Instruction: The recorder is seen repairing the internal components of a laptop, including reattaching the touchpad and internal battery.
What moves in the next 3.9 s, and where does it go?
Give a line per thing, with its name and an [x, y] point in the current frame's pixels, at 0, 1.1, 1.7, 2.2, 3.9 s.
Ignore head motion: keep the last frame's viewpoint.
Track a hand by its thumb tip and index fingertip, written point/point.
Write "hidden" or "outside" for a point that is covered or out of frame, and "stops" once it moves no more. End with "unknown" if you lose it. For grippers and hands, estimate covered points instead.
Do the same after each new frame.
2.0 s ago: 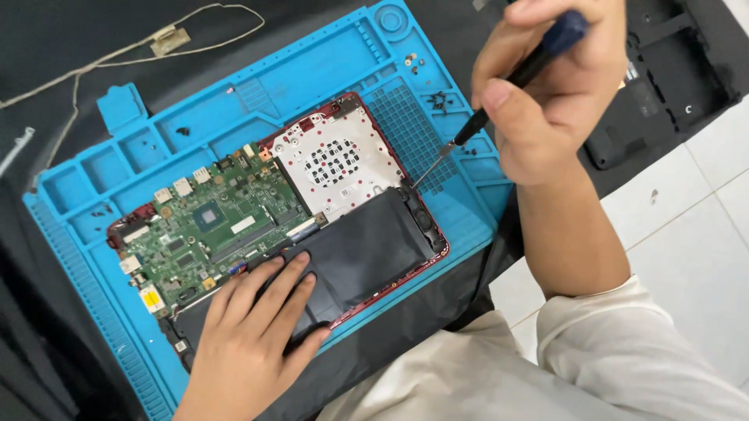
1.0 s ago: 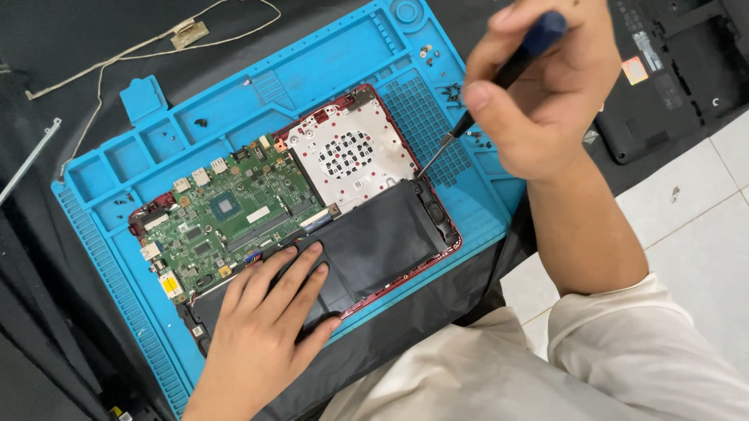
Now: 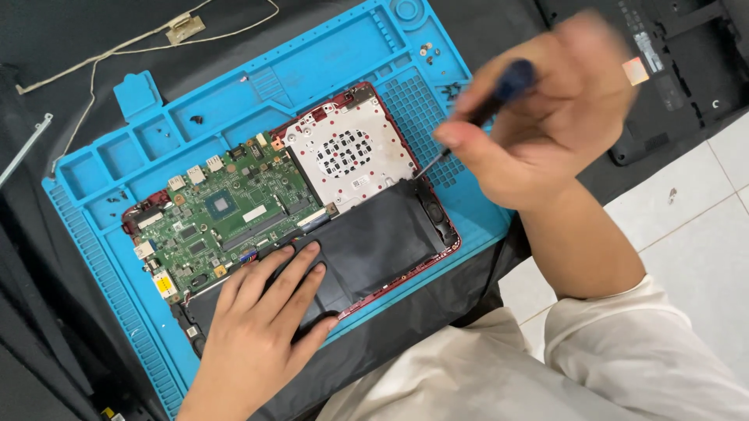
black screwdriver with blue cap: [477, 118] [480, 146] [495, 163] [490, 140] [448, 110]
right hand: [457, 136]/[580, 27] [481, 146]/[521, 87] [495, 162]/[575, 89] [524, 184]/[592, 71] [441, 120]/[481, 34]

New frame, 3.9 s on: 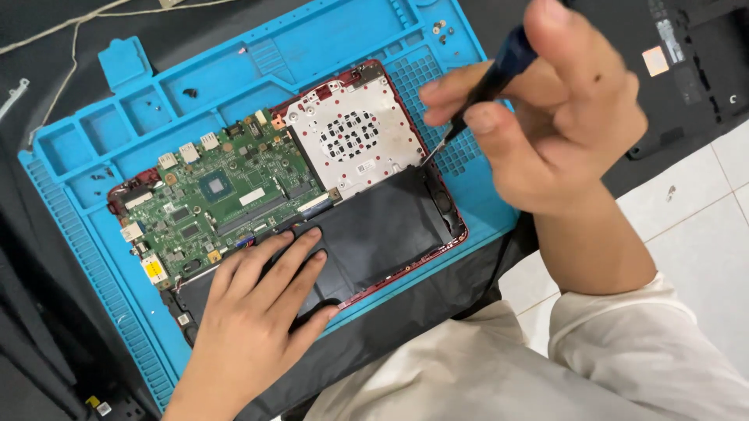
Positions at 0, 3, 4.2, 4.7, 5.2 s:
black screwdriver with blue cap: [480, 97] [455, 68] hidden [189, 229] [154, 259]
left hand: [329, 311]/[315, 262] [176, 397]/[132, 400] [169, 374]/[121, 381] [180, 366]/[134, 360] [184, 368]/[137, 358]
right hand: [468, 107]/[531, 8] [480, 51]/[477, 45] unknown

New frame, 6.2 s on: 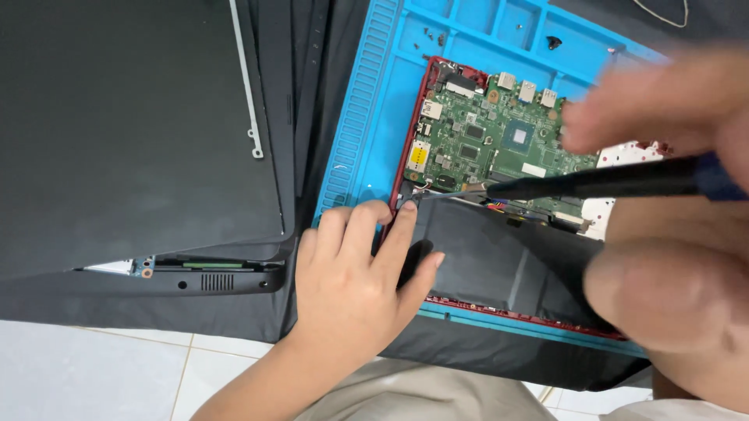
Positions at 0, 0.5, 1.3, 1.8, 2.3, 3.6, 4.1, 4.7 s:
black screwdriver with blue cap: [579, 185] [582, 209] [557, 213] [663, 283] [706, 311] [675, 293] [676, 293] [667, 300]
left hand: [433, 259]/[408, 209] [432, 260]/[407, 210] [429, 265]/[404, 209] [443, 270]/[425, 207] [486, 322]/[501, 213] [498, 306]/[489, 228] [490, 304]/[475, 240] [503, 305]/[482, 293]
right hand: [589, 208]/[648, 117] [567, 222]/[584, 172] [645, 194]/[549, 200] unknown

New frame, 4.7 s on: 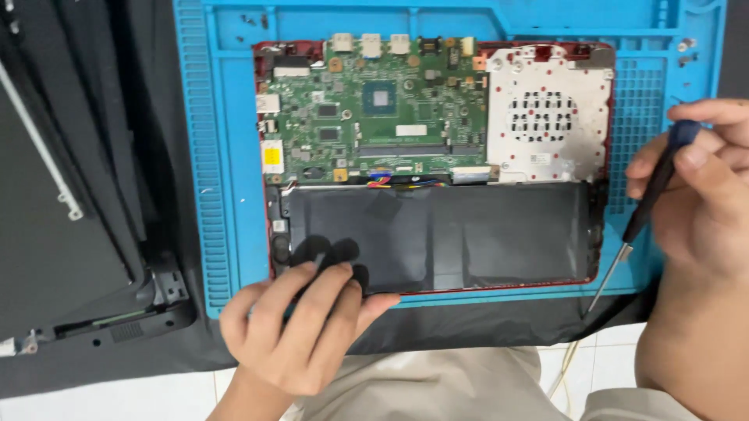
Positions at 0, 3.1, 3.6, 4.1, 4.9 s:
black screwdriver with blue cap: [640, 216] hidden hidden [405, 179] [309, 175]
left hand: [384, 289]/[352, 284] [287, 309]/[279, 269] stops

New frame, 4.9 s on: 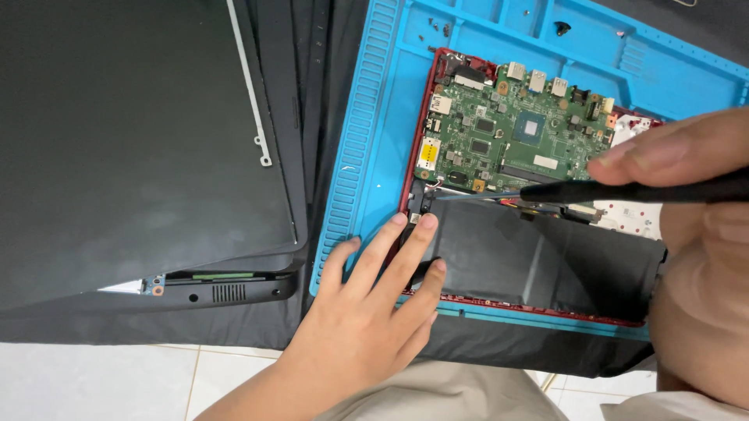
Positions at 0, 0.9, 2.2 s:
black screwdriver with blue cap: [579, 192] [603, 242] [619, 164]
left hand: [429, 309]/[433, 268] [431, 318]/[436, 270] [423, 310]/[432, 249]
right hand: [719, 216]/[682, 222] [623, 251]/[664, 190] [601, 200]/[662, 98]

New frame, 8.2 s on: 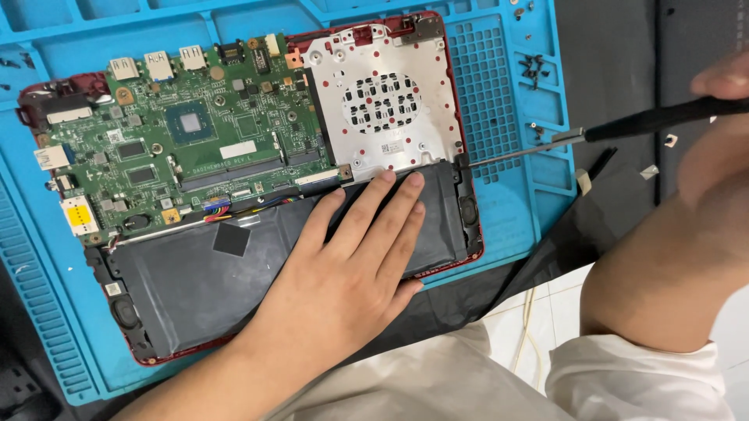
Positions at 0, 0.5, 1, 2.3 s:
black screwdriver with blue cap: hidden hidden [624, 114] [640, 155]

